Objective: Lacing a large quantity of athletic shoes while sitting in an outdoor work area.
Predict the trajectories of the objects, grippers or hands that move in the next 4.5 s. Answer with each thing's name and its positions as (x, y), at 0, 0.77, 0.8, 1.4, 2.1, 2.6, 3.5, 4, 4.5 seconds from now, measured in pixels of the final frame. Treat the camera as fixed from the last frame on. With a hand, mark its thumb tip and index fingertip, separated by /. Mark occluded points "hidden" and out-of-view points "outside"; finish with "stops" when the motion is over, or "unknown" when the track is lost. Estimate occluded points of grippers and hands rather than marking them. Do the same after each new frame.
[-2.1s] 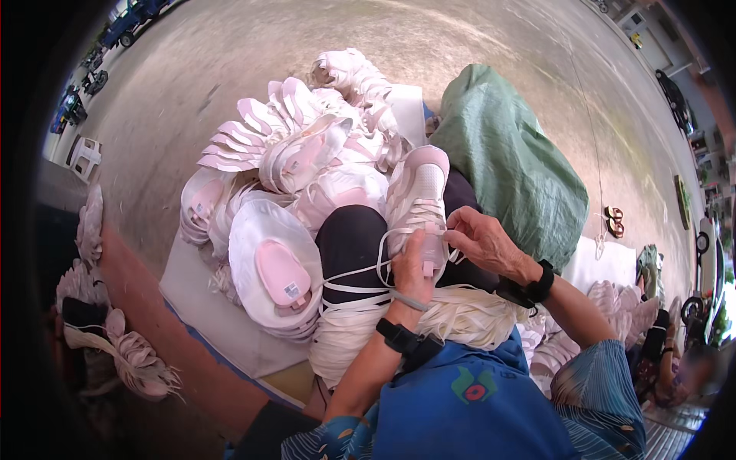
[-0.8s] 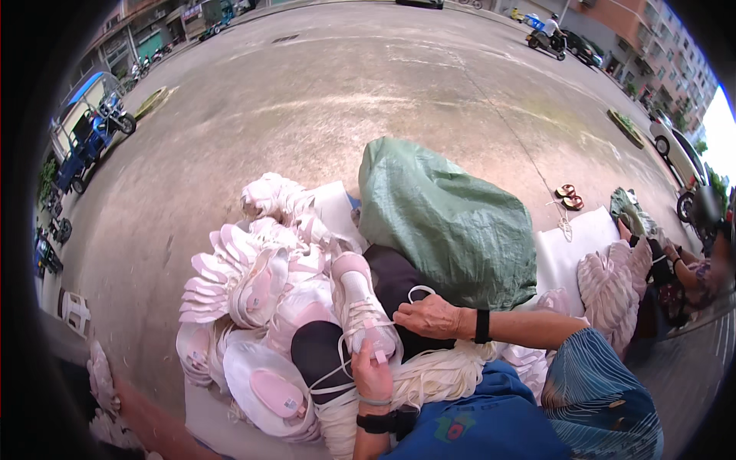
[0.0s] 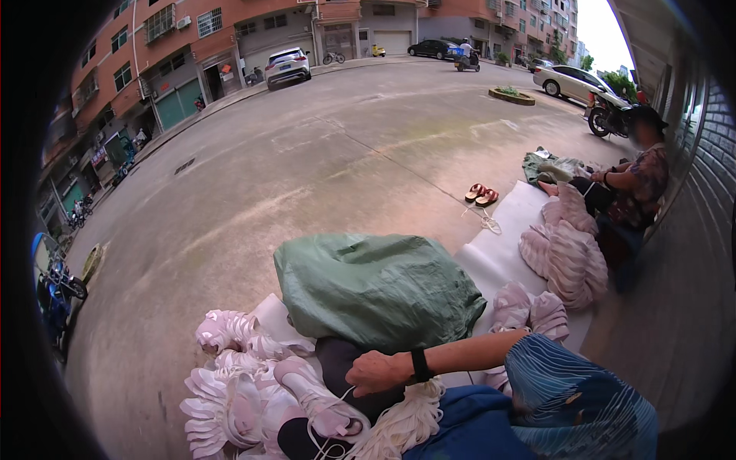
left hand: outside outside outside (311, 435)/(304, 430) (297, 435)/(295, 437) (312, 443)/(314, 438) (338, 438)/(343, 430) (337, 434)/(348, 429) (333, 433)/(340, 431)
right hand: (360, 395)/(367, 382) (394, 413)/(385, 414) (392, 410)/(381, 411) (345, 400)/(345, 395) (347, 390)/(352, 388) (347, 401)/(342, 401) (341, 393)/(339, 391) (338, 391)/(335, 388) (337, 381)/(336, 379)

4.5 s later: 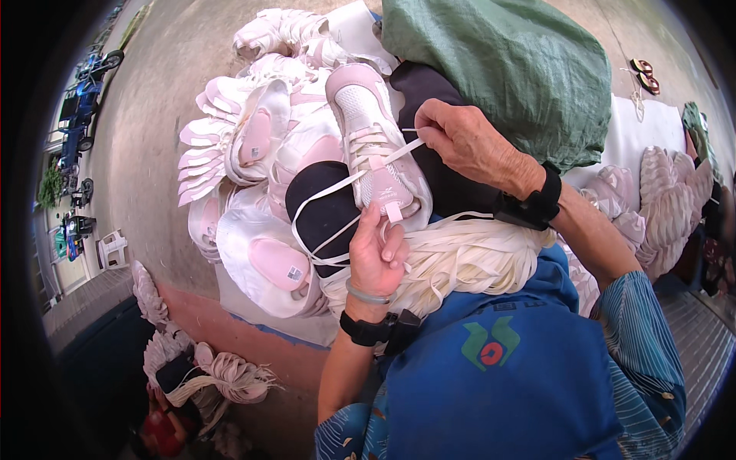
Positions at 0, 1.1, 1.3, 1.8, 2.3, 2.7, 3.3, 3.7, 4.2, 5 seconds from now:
pink and white shoe upper: (375, 147) (374, 150) (374, 150) (374, 150) (374, 150) (375, 148) (374, 143) (379, 140) (372, 130) (373, 130)
left hand: (372, 206)/(384, 208) (320, 244)/(328, 231) (316, 230)/(323, 227) (349, 198)/(349, 195) (351, 180)/(358, 173) (354, 175)/(349, 171) (353, 172)/(352, 170) (376, 175)/(367, 167) (368, 176)/(364, 169) (355, 168)/(345, 158)
right hand: (426, 130)/(425, 126) (421, 163)/(423, 159) (421, 163)/(422, 158) (415, 166)/(422, 160) (418, 156)/(422, 146) (412, 181)/(430, 164) (415, 168)/(411, 148) (416, 176)/(413, 164) (398, 199)/(394, 187) (376, 206)/(372, 197)

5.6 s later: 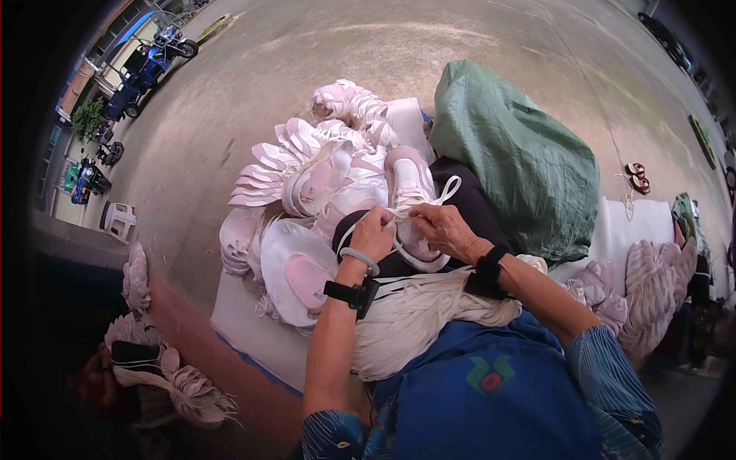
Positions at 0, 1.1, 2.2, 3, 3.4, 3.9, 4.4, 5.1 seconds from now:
flat white shoelace: (412, 209) (417, 212) (409, 214) (418, 215) (421, 225) (422, 223) (421, 209) (418, 215)
left hand: (390, 227)/(385, 219) (401, 228)/(394, 221) (414, 249)/(422, 247) (407, 240)/(426, 229) (411, 234)/(426, 222) (404, 234)/(422, 222) (405, 232)/(425, 221) (411, 237)/(431, 226)
right hand: (416, 221)/(413, 218) (421, 239)/(428, 238) (414, 208)/(413, 202) (435, 233)/(444, 248) (604, 228)/(604, 248) (457, 237)/(457, 228) (426, 237)/(435, 233) (432, 236)/(434, 229)

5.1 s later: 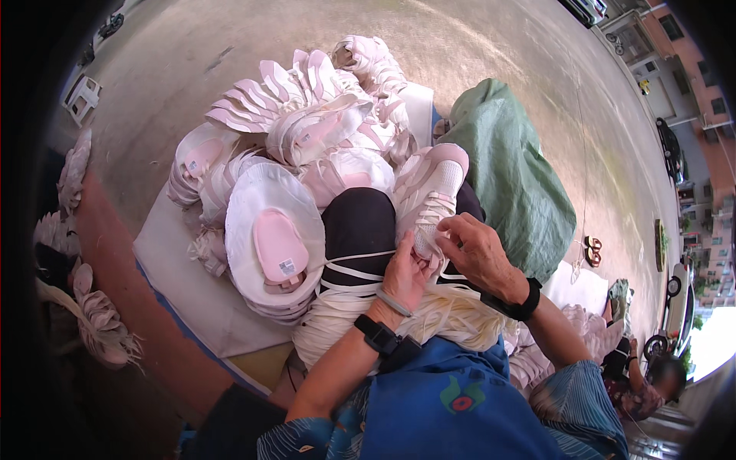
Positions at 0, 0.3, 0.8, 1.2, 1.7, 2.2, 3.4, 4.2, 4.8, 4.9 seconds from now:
left hand: (408, 233)/(427, 228) (408, 234)/(427, 231) (406, 226)/(427, 223) (394, 220)/(419, 216) (394, 220)/(420, 218) (405, 231)/(424, 230) (404, 255)/(407, 266) (411, 267)/(411, 283) (410, 243)/(415, 251) (410, 241)/(416, 249)
right hand: (441, 244)/(443, 236) (431, 229)/(431, 220) (470, 255)/(477, 243) (457, 253)/(460, 256) (437, 273)/(436, 276) (462, 232)/(463, 232) (446, 227)/(444, 233) (439, 240)/(446, 232) (451, 234)/(450, 224) (451, 233)/(450, 223)

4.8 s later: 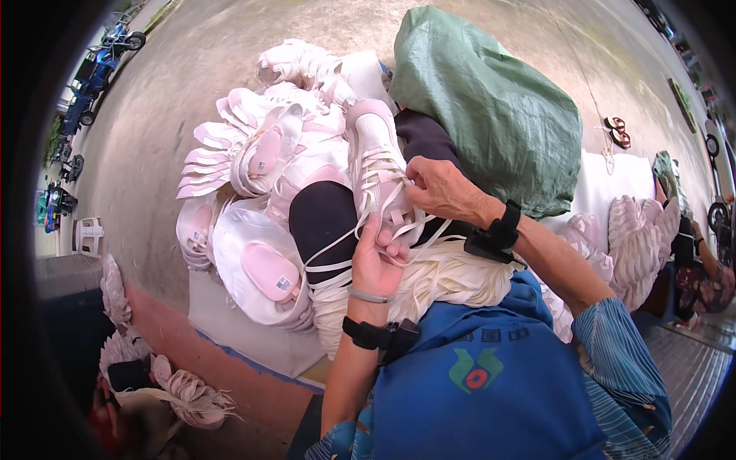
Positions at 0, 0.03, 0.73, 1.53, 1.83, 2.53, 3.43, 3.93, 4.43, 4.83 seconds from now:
left hand: (375, 216)/(384, 221) (374, 213)/(384, 218) (341, 257)/(367, 249) (289, 252)/(291, 251) (352, 199)/(349, 191) (355, 180)/(352, 176) (355, 189)/(354, 189) (356, 192)/(350, 183) (344, 183)/(340, 190) (332, 178)/(325, 171)
right hand: (414, 186)/(413, 176) (413, 185)/(413, 175) (429, 180)/(429, 180) (417, 179)/(414, 177) (405, 184)/(408, 183) (397, 185)/(398, 179) (401, 178)/(408, 180) (407, 173)/(424, 172) (421, 171)/(430, 172) (426, 172)/(433, 171)

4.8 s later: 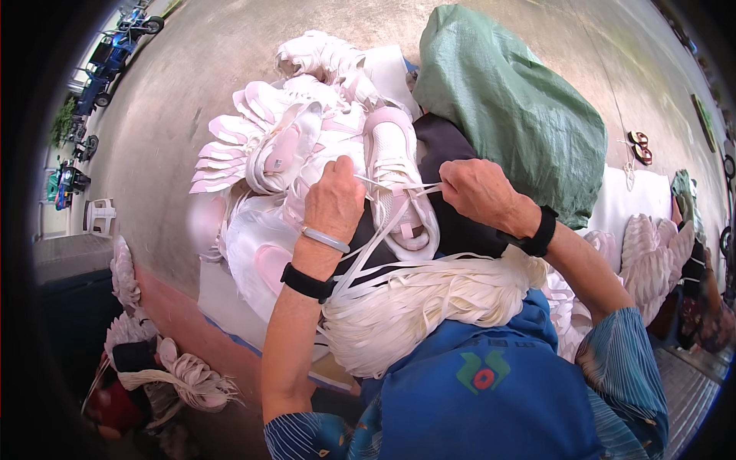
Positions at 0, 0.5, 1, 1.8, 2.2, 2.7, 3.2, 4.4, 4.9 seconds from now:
flat white shoelace: (398, 186) (398, 185) (399, 192) (400, 197) (400, 204) (392, 199) (385, 201) (397, 203) (403, 201)
left hand: (351, 185)/(344, 177) (359, 206)/(362, 198) (376, 250)/(370, 237) (384, 270)/(376, 255) (408, 300)/(400, 299) (467, 320)/(460, 316) (396, 329)/(392, 331) (289, 268)/(287, 271) (265, 241)/(277, 244)
right hand: (448, 185)/(456, 185) (424, 194)/(425, 182) (437, 223)/(441, 208) (455, 286)/(445, 279) (453, 288)/(443, 287) (412, 231)/(411, 248) (416, 236)/(407, 244) (483, 214)/(481, 219) (470, 244)/(457, 241)

